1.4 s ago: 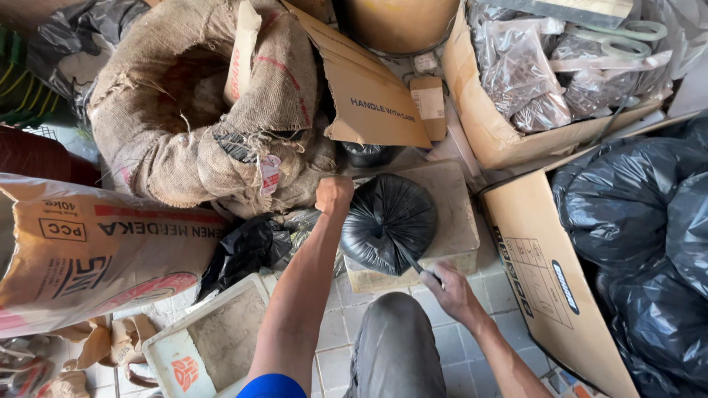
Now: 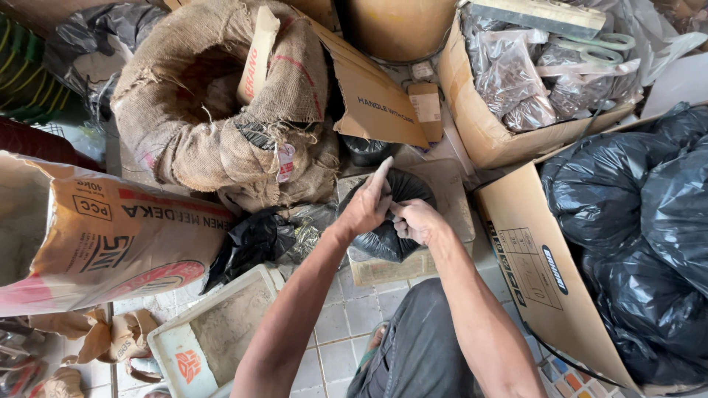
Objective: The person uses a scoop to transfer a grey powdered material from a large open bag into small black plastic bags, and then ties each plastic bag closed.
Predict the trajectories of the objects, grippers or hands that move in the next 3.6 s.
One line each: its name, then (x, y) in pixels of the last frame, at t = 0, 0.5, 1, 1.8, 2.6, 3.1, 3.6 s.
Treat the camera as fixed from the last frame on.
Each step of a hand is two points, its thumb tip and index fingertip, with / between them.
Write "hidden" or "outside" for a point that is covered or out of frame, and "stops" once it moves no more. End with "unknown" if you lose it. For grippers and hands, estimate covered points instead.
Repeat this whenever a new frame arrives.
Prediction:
filled black plastic bag: (387, 217) (387, 218) (382, 217) (356, 241) outside outside outside
left hand: (387, 200)/(389, 157) (386, 207)/(375, 214) (382, 195)/(377, 202) (320, 287)/(327, 292) outside outside outside
right hand: (385, 203)/(386, 212) (395, 202)/(394, 205) (387, 197)/(389, 186) (373, 204)/(363, 191) unknown

